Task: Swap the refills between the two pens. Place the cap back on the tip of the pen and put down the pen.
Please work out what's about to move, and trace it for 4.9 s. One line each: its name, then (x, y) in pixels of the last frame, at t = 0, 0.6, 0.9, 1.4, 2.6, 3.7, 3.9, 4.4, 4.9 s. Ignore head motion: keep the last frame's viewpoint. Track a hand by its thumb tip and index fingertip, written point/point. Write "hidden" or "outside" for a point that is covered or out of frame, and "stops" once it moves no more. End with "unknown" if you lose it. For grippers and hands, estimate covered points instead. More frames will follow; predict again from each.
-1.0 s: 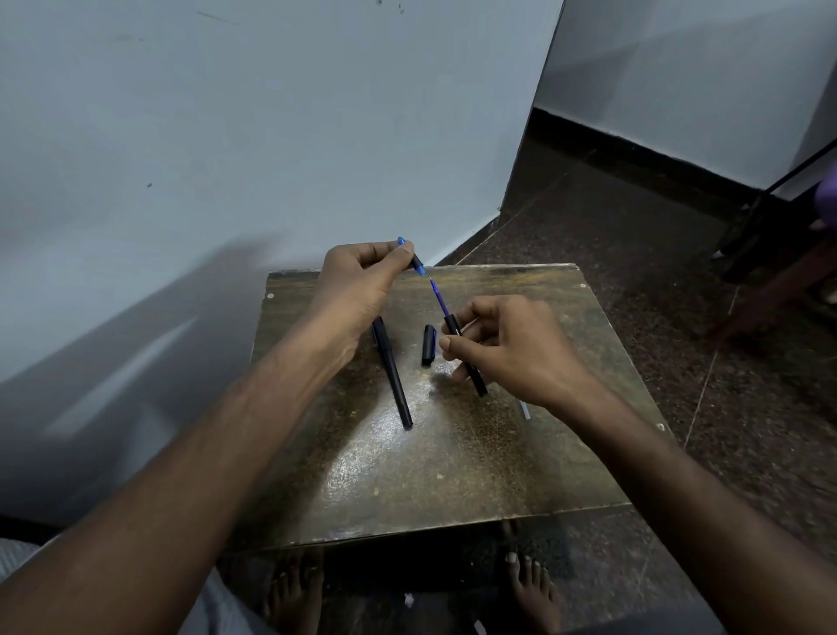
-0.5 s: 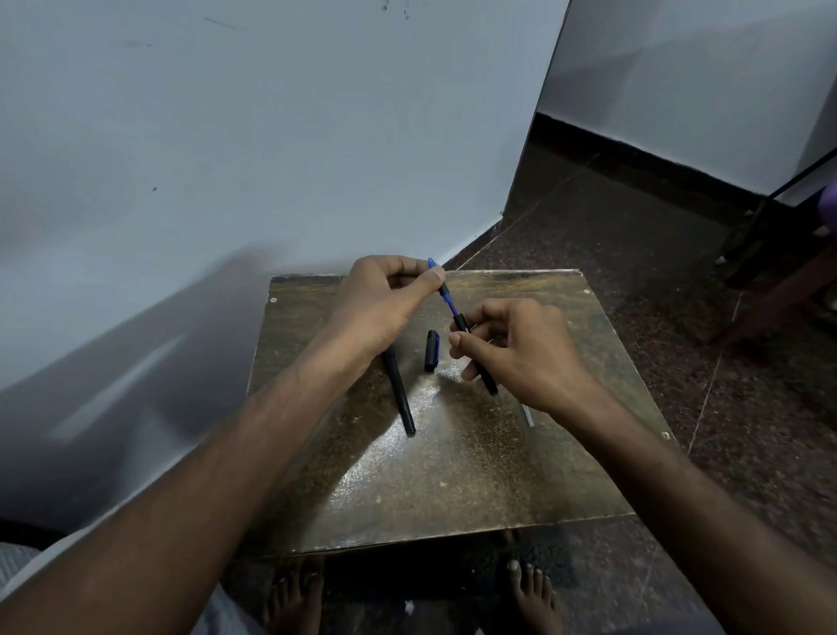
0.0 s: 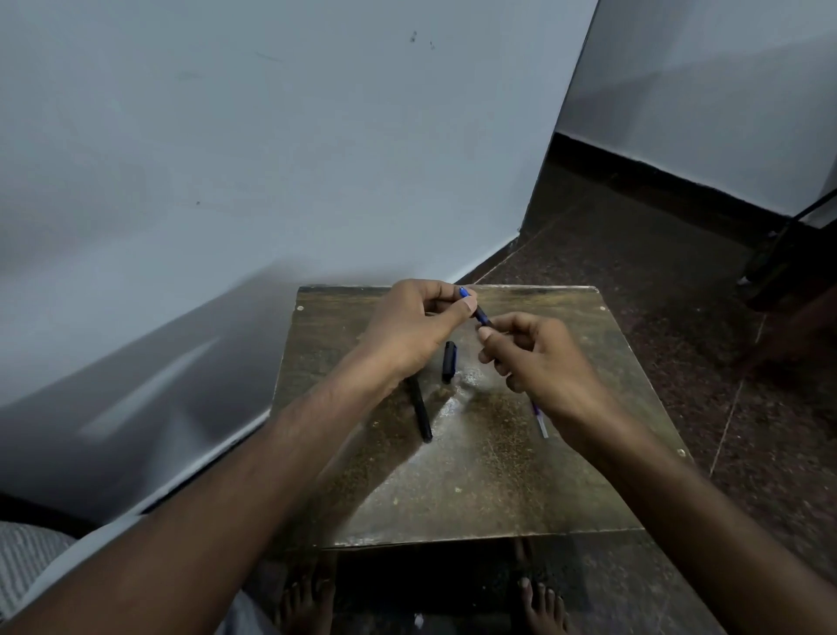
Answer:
black pen barrel with refill: (498, 344) (499, 367) (507, 371) (495, 352) (502, 384) (485, 403) (484, 402) (485, 394) (489, 388)
blue and black pen tip section: (472, 305) (479, 326) (491, 330) (482, 313) (487, 324) (465, 351) (463, 350) (465, 344) hidden
black pen cap: (449, 361) (449, 361) (449, 361) (449, 361) (449, 361) (448, 301) (448, 299) (459, 305) (473, 320)
left hand: (471, 296)/(474, 298) (475, 319)/(486, 318) (487, 323)/(500, 325) (482, 301)/(486, 310) (488, 308)/(498, 321) (457, 276)/(450, 296) (454, 276)/(450, 296) (467, 282)/(460, 299) (486, 303)/(474, 301)
right hand: (483, 332)/(477, 330) (490, 348)/(487, 365) (488, 358)/(496, 364) (484, 340)/(486, 353) (488, 348)/(472, 372) (461, 370)/(470, 379) (459, 368)/(468, 376) (462, 363)/(469, 370) (468, 352)/(470, 359)

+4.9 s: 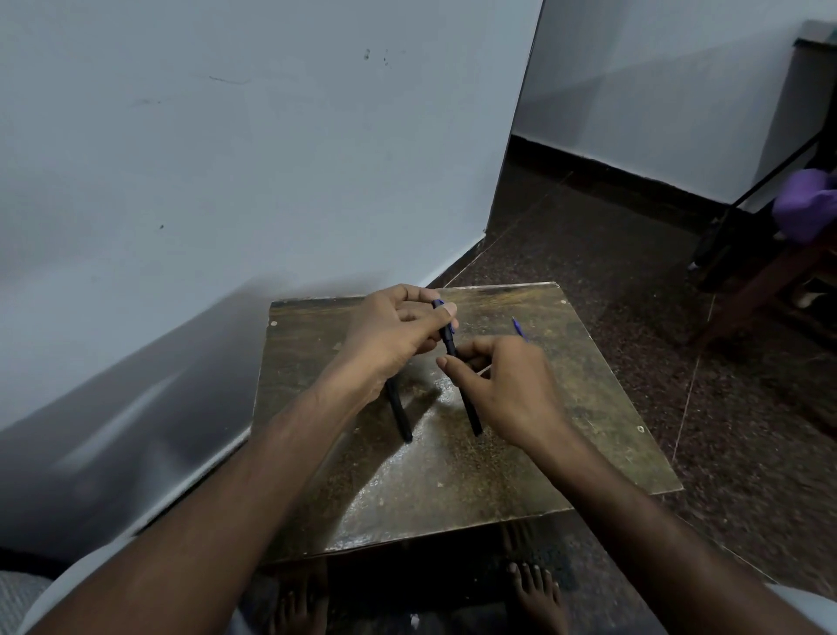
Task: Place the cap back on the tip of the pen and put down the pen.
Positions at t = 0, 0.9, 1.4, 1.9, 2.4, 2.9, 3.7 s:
black pen barrel with refill: (462, 385) (451, 365) (427, 382) stops
black pen cap: (443, 322) (428, 313) (410, 346) (409, 344) (412, 345) stops
black capped pen: (396, 401) (396, 401) (396, 401) (402, 390) (412, 388) (412, 384) (413, 379)
blue pen refill: (519, 331) (519, 331) (519, 331) (521, 356) (523, 377) (482, 380) (462, 390)
blue pen refill: (486, 344) (486, 344) (486, 344) (486, 344) (486, 344) (474, 381) (456, 382)
left hand: (454, 306)/(442, 304) (433, 291)/(422, 300) (395, 366)/(372, 381) (423, 358)/(394, 378) (429, 366)/(406, 371) (433, 364)/(407, 370) (402, 351)/(395, 355)
right hand: (440, 353)/(443, 359) (439, 358)/(435, 358) (417, 380)/(424, 380) (469, 336)/(482, 330) (533, 367)/(522, 366) (476, 372)/(477, 372) (459, 354)/(466, 356)

